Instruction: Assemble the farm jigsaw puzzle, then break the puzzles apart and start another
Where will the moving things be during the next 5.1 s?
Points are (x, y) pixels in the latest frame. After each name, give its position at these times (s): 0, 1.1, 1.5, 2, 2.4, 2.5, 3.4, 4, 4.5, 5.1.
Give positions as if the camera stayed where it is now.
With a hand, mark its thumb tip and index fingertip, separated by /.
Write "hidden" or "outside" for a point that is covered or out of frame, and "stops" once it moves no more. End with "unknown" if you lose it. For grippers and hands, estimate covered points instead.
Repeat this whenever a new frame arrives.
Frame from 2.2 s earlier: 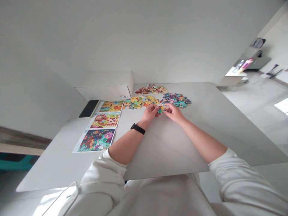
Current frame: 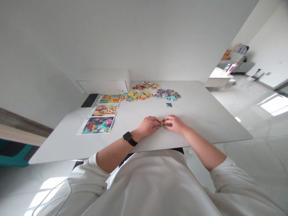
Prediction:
turquoise leaf-patterned puzzle piece: hidden hidden hidden hidden hidden hidden (154, 106) (154, 112) (153, 113) (144, 121)
left hand: (159, 127)/(161, 126) (148, 101)/(148, 109) (148, 101)/(149, 109) (146, 100)/(149, 109) (144, 99)/(149, 109) (144, 99)/(149, 109) (155, 106)/(151, 108) (152, 109)/(152, 110) (153, 110)/(149, 112) (144, 116)/(144, 118)
right hand: (164, 126)/(162, 126) (162, 101)/(161, 100) (160, 99)/(159, 97) (160, 100)/(159, 96) (160, 98)/(160, 98) (160, 95)/(161, 97) (157, 108)/(156, 103) (157, 111)/(157, 110) (155, 113)/(158, 113) (156, 113)/(158, 116)

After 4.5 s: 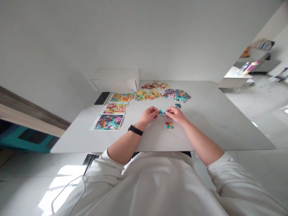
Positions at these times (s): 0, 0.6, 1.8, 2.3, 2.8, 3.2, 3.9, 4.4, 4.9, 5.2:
turquoise leaf-patterned puzzle piece: (162, 113) (152, 120) (152, 123) stops
left hand: (162, 110)/(158, 112) (152, 116)/(152, 117) (152, 125)/(151, 121) (150, 107)/(147, 111) (130, 96)/(135, 101) (132, 97)/(137, 101) (153, 104)/(152, 107) (157, 109)/(152, 109) (154, 107)/(152, 110) (156, 111)/(153, 108)
right hand: (164, 113)/(166, 113) (165, 114)/(166, 116) (168, 129)/(165, 124) (168, 118)/(167, 114) (168, 98)/(169, 97) (165, 98)/(167, 95) (159, 112)/(158, 102) (159, 109)/(158, 107) (158, 111)/(159, 111) (158, 111)/(158, 112)

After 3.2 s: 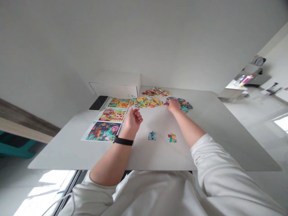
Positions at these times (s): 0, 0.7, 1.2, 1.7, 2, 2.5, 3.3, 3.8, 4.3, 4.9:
red and teal puzzle piece: hidden (159, 118) (157, 119) (157, 121) (157, 121) (153, 125) (152, 129) stops
left hand: (133, 105)/(138, 110) (155, 115)/(154, 117) (159, 120)/(153, 119) (157, 117)/(154, 119) (158, 122)/(155, 118) (150, 125)/(151, 122) (150, 128)/(150, 125) (150, 129)/(150, 126) (151, 128)/(150, 125) (152, 114)/(151, 119)
right hand: (166, 106)/(168, 103) (161, 122)/(161, 112) (161, 119)/(160, 117) (160, 121)/(160, 121) (160, 121)/(160, 122) (160, 124)/(159, 123) (157, 139)/(156, 133) (155, 138)/(154, 130) (156, 138)/(153, 129) (179, 108)/(178, 107)

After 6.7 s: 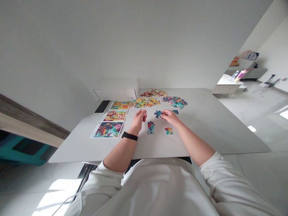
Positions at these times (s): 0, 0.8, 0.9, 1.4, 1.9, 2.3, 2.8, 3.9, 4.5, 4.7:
teal-blue puzzle piece: (158, 113) (157, 115) (157, 115) (156, 115) (156, 119) (156, 115) stops
left hand: (147, 110)/(145, 114) (156, 117)/(153, 116) (156, 117)/(153, 117) (154, 116)/(153, 117) (155, 116)/(154, 116) (156, 115)/(153, 118) (154, 115)/(152, 117) (154, 117)/(153, 115) stops
right hand: (159, 115)/(161, 115) (156, 118)/(159, 118) (156, 118)/(159, 118) (158, 116)/(159, 116) (157, 118)/(158, 118) (157, 117)/(159, 117) (157, 118)/(159, 119) stops

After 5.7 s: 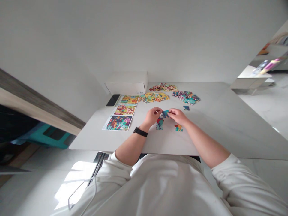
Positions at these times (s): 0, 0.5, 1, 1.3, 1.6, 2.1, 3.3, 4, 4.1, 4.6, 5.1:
teal-blue puzzle piece: (165, 113) (166, 113) (167, 108) (171, 105) (169, 107) (169, 108) (167, 106) stops
dark blue patterned puzzle piece: hidden hidden hidden hidden hidden hidden (176, 95) (170, 104) (170, 104) (173, 102) (169, 106)
left hand: (161, 112)/(162, 112) (164, 118)/(164, 110) (164, 113)/(166, 108) (168, 109)/(170, 106) (167, 111)/(169, 108) (167, 111)/(170, 109) (165, 105)/(166, 100) (168, 105)/(164, 105) (169, 105)/(165, 105) stops
right hand: (166, 114)/(168, 116) (167, 113)/(168, 115) (174, 103)/(172, 107) (180, 94)/(178, 98) (183, 95)/(181, 96) (178, 94)/(177, 92) (176, 94)/(179, 95) (169, 107)/(172, 107) (170, 107)/(172, 107) (174, 101)/(176, 103) (169, 106)/(170, 105)

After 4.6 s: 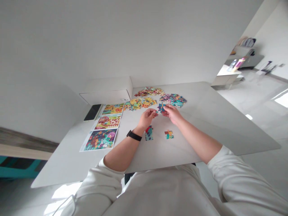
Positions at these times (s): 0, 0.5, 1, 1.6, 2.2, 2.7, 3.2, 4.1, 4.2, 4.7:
dark blue patterned puzzle piece: (161, 108) (157, 112) (158, 111) (158, 111) (161, 110) (170, 111) stops
left hand: (157, 111)/(155, 112) (157, 112)/(155, 110) (156, 111)/(154, 111) (157, 115)/(155, 110) (160, 112)/(160, 109) (168, 113)/(169, 111) (166, 114)/(168, 112) (167, 114)/(171, 112) stops
right hand: (162, 107)/(164, 108) (157, 113)/(158, 111) (158, 111)/(161, 109) (160, 111)/(160, 109) (177, 113)/(174, 109) (175, 113)/(173, 111) stops

